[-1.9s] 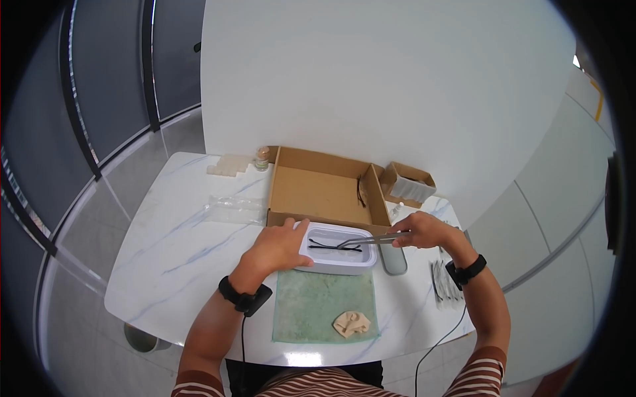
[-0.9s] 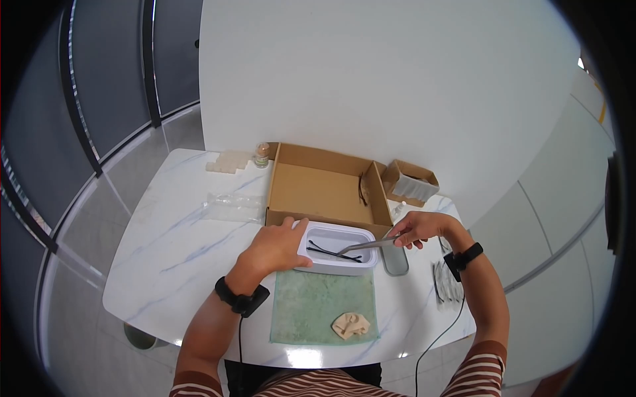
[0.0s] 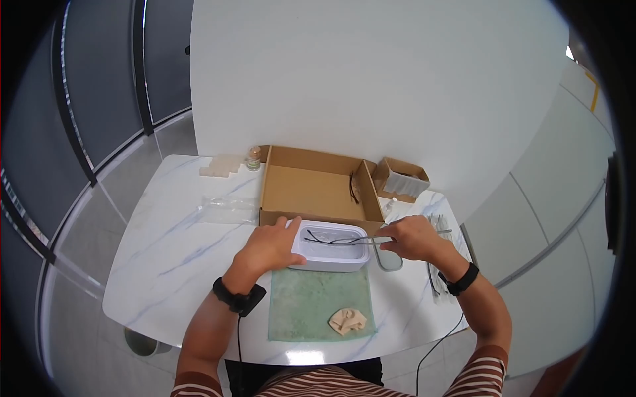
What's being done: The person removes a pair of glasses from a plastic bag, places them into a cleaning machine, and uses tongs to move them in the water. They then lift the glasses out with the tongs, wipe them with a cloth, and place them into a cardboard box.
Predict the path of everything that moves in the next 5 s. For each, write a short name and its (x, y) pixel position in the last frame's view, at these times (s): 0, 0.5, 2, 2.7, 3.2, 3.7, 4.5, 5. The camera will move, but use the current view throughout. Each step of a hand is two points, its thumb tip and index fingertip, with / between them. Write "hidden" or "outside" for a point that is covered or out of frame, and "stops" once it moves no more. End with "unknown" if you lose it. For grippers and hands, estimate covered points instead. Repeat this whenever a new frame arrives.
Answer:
long metal tongs: (392, 237) (389, 236) (390, 238) (394, 238) (394, 243) (391, 239) (400, 250) (403, 247)
left hand: (302, 262)/(294, 219) (301, 263)/(295, 219) (302, 263)/(297, 218) (301, 263)/(296, 219) (301, 263)/(296, 219) (301, 262)/(297, 219) (301, 262)/(296, 224) (291, 266)/(288, 231)
right hand: (384, 248)/(379, 236) (389, 246)/(387, 232) (388, 248)/(384, 236) (396, 249)/(392, 235) (396, 254)/(392, 242) (390, 247)/(386, 236) (400, 261)/(399, 247) (407, 260)/(405, 245)

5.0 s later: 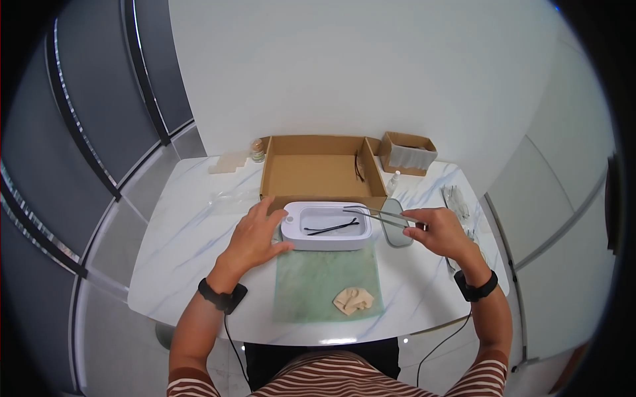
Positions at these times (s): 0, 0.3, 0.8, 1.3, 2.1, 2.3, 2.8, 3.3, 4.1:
long metal tongs: (400, 220) (402, 226) (402, 226) (402, 212) (392, 216) (388, 216) (389, 216) (388, 208) (382, 209)
left hand: (289, 247)/(284, 213) (294, 250)/(287, 219) (294, 248)/(287, 224) (258, 191)/(256, 216) (273, 202)/(265, 225) unknown
right hand: (405, 233)/(404, 218) (407, 238)/(404, 223) (405, 236)/(402, 221) (403, 222)/(399, 206) (396, 225)/(387, 214) (393, 225)/(384, 215) (394, 226)/(385, 210) (395, 217)/(386, 202) (384, 218)/(376, 205)

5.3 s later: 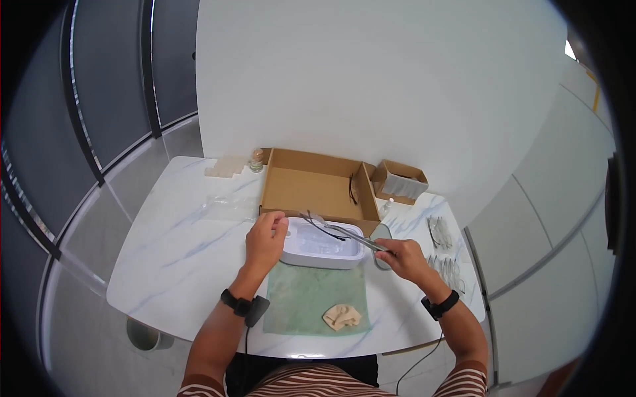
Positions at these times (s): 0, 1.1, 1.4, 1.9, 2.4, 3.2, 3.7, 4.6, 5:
long metal tongs: (370, 243) (374, 243) (373, 243) (377, 248) (373, 247) (374, 245) (382, 253) (422, 263) (404, 265)
eyeglasses with black arms: (323, 226) (354, 193) (353, 194) (355, 200) (348, 202) (346, 201) (339, 220) (318, 286) (318, 286)
left hand: (285, 219)/(282, 216) (283, 219)/(281, 217) (298, 235)/(285, 216) (303, 255)/(287, 217) (304, 256)/(287, 219) (303, 256)/(287, 217) (296, 257)/(285, 217) stops
right hand: (376, 255)/(376, 244) (373, 252)/(369, 241) (373, 252)/(369, 242) (377, 258)/(372, 248) (375, 256)/(370, 248) (375, 254)/(370, 247) (385, 262)/(380, 254) (418, 273)/(420, 261) (399, 269)/(404, 262)

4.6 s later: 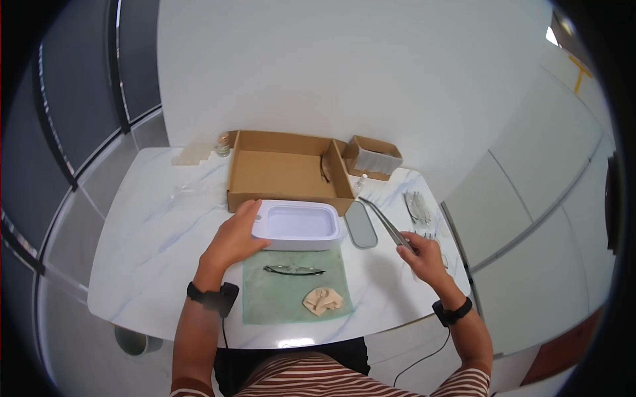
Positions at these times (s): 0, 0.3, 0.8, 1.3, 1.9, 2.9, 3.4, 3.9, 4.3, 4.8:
long metal tongs: (401, 239) (383, 243) (374, 244) stops
eyeglasses with black arms: (294, 271) (294, 271) (294, 271) (294, 271) (298, 268) (291, 284) (303, 276) (301, 273) (305, 277) (307, 278)
beige wiping cloth: (323, 301) (323, 301) (323, 301) (323, 301) (317, 299) (308, 278) (342, 259) (293, 290) (303, 313) (331, 293)
left hand: (266, 243)/(259, 201) (267, 243)/(258, 202) (266, 242)/(257, 202) (270, 264)/(267, 262) (268, 270)/(270, 267) (281, 284)/(281, 281) (281, 284)/(280, 283) (283, 286)/(282, 283) (292, 284)/(289, 280) (310, 283)/(304, 278)
right hand: (398, 250)/(400, 237) (378, 246)/(383, 239) (370, 249)/(377, 242) (347, 296)/(345, 291) (322, 308)/(321, 300) (319, 280)/(316, 277) (350, 262)/(349, 259) (306, 297)/(304, 292) (321, 318)/(315, 316) (342, 298)/(338, 293)

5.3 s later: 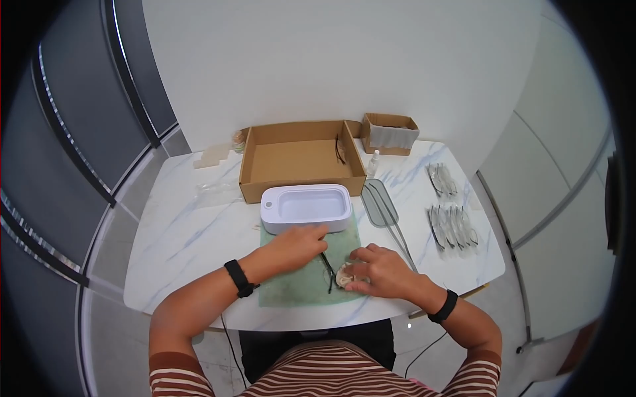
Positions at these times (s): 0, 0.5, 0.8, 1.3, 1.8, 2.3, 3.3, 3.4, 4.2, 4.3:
eyeglasses with black arms: (326, 265) (299, 264) (300, 260) (311, 248) (321, 253) (333, 255) (322, 242) (326, 240) (337, 245) (338, 247)
beige wiping cloth: (348, 277) (347, 276) (347, 276) (347, 276) (347, 276) (347, 276) (366, 242) (366, 237) (361, 213) (368, 210)
left hand: (314, 250)/(317, 248) (271, 261)/(270, 257) (276, 262)/(277, 258) (285, 251)/(286, 248) (290, 264)/(295, 260) (301, 274)/(308, 267) (301, 258)/(307, 248) (304, 256)/(310, 246) (321, 254)/(327, 244) (322, 257)/(327, 248)
right hand: (353, 282)/(351, 272) (323, 267)/(317, 260) (327, 262)/(321, 258) (335, 256)/(336, 251) (353, 237)/(352, 237) (356, 240)/(353, 241) (367, 242)/(364, 242) (369, 235)/(364, 233) (358, 213)/(359, 208) (365, 207)/(365, 203)

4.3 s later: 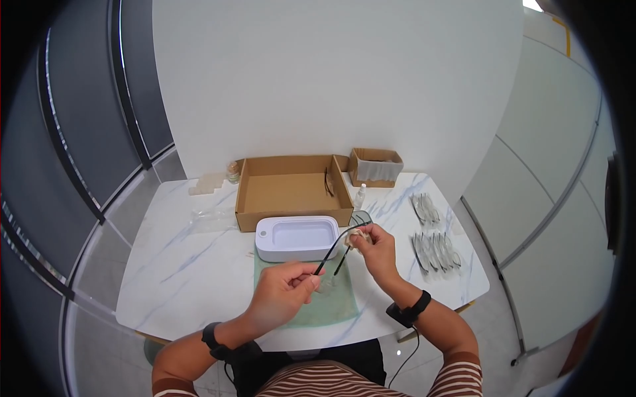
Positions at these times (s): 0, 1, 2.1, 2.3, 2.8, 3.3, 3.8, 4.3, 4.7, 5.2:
eyeglasses with black arms: (330, 271) (334, 257) (334, 272) (329, 275) (311, 278) (303, 290) stops
beige wiping cloth: (356, 238) (345, 258) (357, 234) (364, 232) (347, 269) (315, 272) (320, 273) (307, 277) (298, 286) (301, 287)
left hand: (316, 279)/(320, 272) (326, 263)/(321, 259) (325, 280)/(323, 266) (317, 278)/(317, 269) (286, 290)/(287, 287) (285, 300)/(286, 297) stops
right hand: (353, 236)/(353, 232) (350, 255)/(346, 246) (372, 229)/(378, 225) (378, 226)/(383, 222) (355, 260)/(352, 258) (323, 281)/(315, 275) (326, 280)/(321, 275) (316, 285)/(311, 282) (305, 300)/(296, 294) (309, 296)/(301, 292)

